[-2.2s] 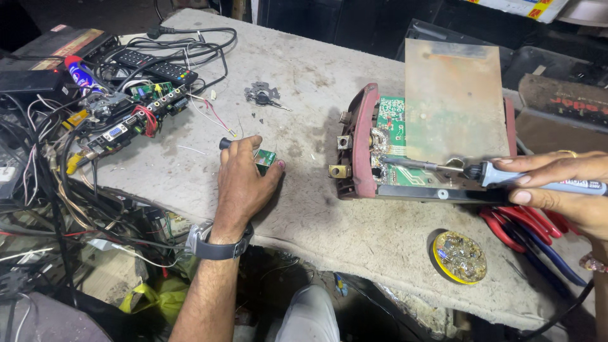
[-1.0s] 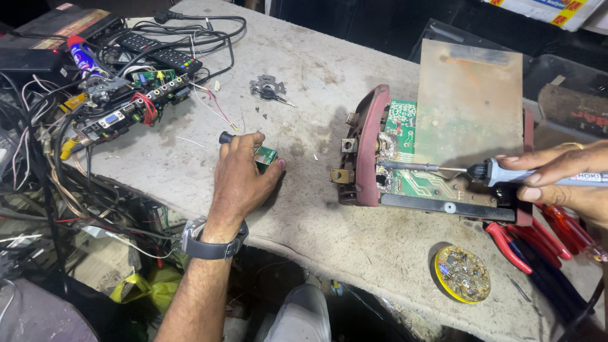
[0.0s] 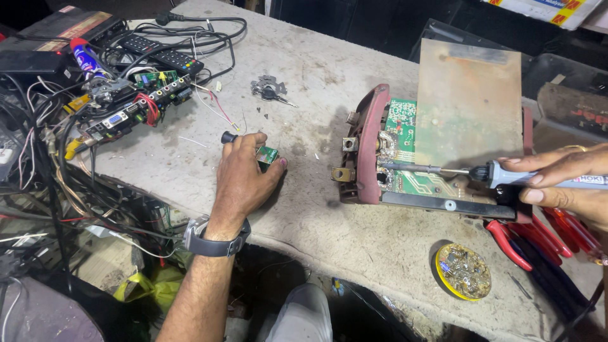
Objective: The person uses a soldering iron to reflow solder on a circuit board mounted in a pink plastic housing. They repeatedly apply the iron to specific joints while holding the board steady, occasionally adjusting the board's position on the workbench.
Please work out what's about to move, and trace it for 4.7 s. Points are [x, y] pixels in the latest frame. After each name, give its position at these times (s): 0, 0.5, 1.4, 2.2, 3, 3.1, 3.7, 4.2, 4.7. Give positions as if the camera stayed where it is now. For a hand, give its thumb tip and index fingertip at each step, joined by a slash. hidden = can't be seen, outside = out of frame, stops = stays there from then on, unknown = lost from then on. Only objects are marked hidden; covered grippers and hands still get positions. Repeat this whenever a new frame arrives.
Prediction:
soldering iron with blue-grey handle: [497, 174] [525, 175] [509, 176] [503, 178] [506, 175] [504, 179] stops
left hand: [282, 163]/[261, 137] [282, 163]/[262, 137] [284, 163]/[262, 136] [283, 164]/[264, 136] [283, 168]/[277, 144] [284, 168]/[282, 146] [288, 170]/[294, 154] stops
right hand: [531, 190]/[532, 186] [562, 193]/[567, 183] [540, 196]/[543, 191] [535, 196]/[539, 191] [540, 195]/[545, 191] [540, 198]/[545, 193] [541, 198]/[545, 193] [538, 199]/[541, 195] [546, 202]/[552, 197]

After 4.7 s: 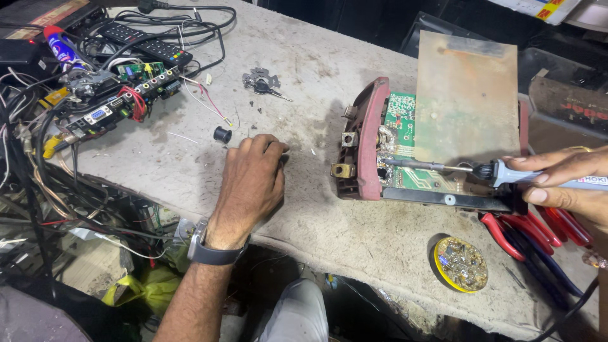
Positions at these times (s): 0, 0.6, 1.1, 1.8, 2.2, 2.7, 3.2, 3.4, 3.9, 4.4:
soldering iron with blue-grey handle: [500, 173] [509, 177] [507, 175] [502, 208] [501, 215] [490, 228] [480, 236] [480, 234] [479, 233] [553, 205]
left hand: [277, 168]/[286, 148] [277, 168]/[285, 148] [277, 169]/[285, 147] [279, 168]/[286, 148] [279, 167]/[286, 147] [279, 165]/[282, 143] [280, 167]/[278, 138] [280, 168]/[278, 139] [313, 178]/[292, 123] [351, 215]/[378, 70]
right hand: [537, 193]/[543, 188] [541, 194]/[545, 191] [542, 196]/[546, 194] [526, 240]/[535, 229] [517, 248]/[527, 240] [502, 269]/[512, 251] [490, 272]/[501, 254] [492, 269]/[504, 254] [492, 260]/[509, 253] [570, 242]/[584, 229]

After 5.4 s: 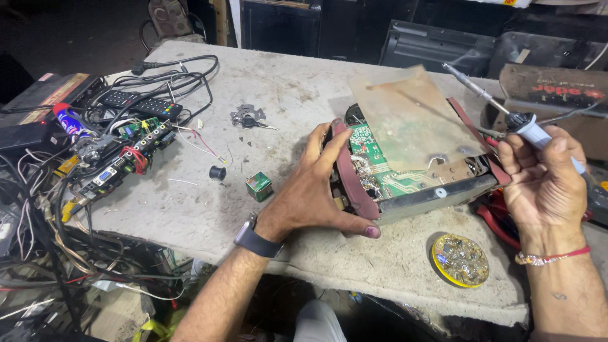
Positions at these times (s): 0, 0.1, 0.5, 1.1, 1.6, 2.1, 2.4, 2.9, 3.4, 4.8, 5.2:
soldering iron with blue-grey handle: [532, 131] [530, 130] [545, 147] [524, 149] [542, 178] [563, 210] [538, 253] [546, 271] [570, 286] [591, 302] [574, 294]
round metal tin of small parts: [356, 116] [356, 116] [358, 117] [316, 99] stops
left hand: [370, 232]/[343, 127] [355, 180]/[329, 110] [360, 108]/[357, 104] [313, 77]/[293, 84] [372, 235]/[306, 131] [340, 250]/[268, 183] [326, 240]/[276, 189] [309, 218]/[291, 192] [311, 218]/[299, 201] [309, 210]/[299, 197] [309, 211]/[301, 197]
right hand: [559, 143]/[548, 142] [560, 146]/[549, 146] [563, 155]/[552, 154] [542, 151]/[523, 144] unknown

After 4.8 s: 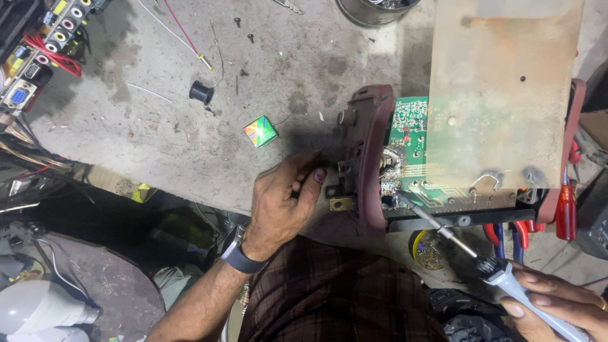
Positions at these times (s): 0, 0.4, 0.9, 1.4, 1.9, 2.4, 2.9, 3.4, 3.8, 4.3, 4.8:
soldering iron with blue-grey handle: [502, 276] [495, 273] [499, 273] [492, 281] [486, 278] [491, 252] [499, 227] [493, 202] [497, 201] [501, 205] [503, 194]
left hand: [319, 173]/[313, 153] [319, 173]/[315, 152] [320, 173]/[314, 153] [319, 172]/[314, 153] [288, 183]/[286, 176] [208, 133]/[202, 136] [187, 115]/[162, 106] [183, 106]/[160, 102] [185, 107]/[160, 103] [187, 105]/[160, 99] [191, 104]/[165, 99]
right hand: [510, 288]/[522, 286] [506, 286]/[519, 283] [510, 293]/[524, 288] [514, 323]/[528, 306] [542, 338]/[524, 311] [504, 278]/[521, 270] [526, 262]/[526, 245] [520, 226]/[528, 215] [522, 226]/[527, 212] [523, 230]/[531, 229] [530, 218]/[539, 213]

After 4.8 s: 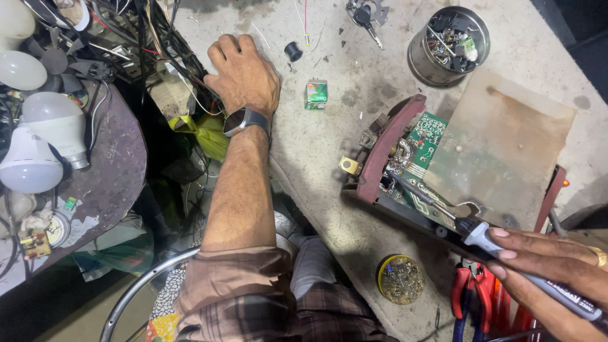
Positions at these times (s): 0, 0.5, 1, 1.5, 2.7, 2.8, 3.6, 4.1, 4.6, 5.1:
soldering iron with blue-grey handle: [478, 235] [489, 237] [486, 235] [488, 236] [488, 243] [492, 244] [494, 244] [495, 239] [510, 237] [504, 234]
left hand: [258, 59]/[244, 44] [262, 63]/[247, 46] [264, 64]/[248, 46] [266, 66]/[249, 47] stops
right hand: [497, 271]/[507, 260] [503, 269]/[516, 255] [505, 271]/[516, 255] [504, 273]/[518, 259] [509, 279]/[522, 268] [507, 278]/[520, 267] [510, 275]/[523, 260] [514, 273]/[529, 260] [524, 261]/[536, 253] [530, 264]/[541, 253]

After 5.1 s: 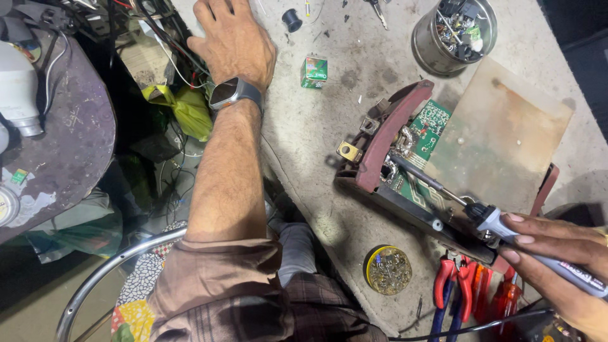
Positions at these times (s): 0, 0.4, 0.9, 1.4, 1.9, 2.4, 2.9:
soldering iron with blue-grey handle: [491, 221] [503, 223] [500, 215] [503, 219] [507, 223] [505, 215] [514, 213]
left hand: [252, 25]/outside [255, 26]/outside [256, 26]/outside [259, 30]/[245, 7] [259, 30]/[246, 10] stops
right hand: [514, 252]/[526, 241] [520, 247]/[535, 241] [519, 248]/[530, 242] [519, 243]/[530, 241] [521, 248]/[533, 243] [524, 244]/[536, 238] [533, 241]/[544, 234]

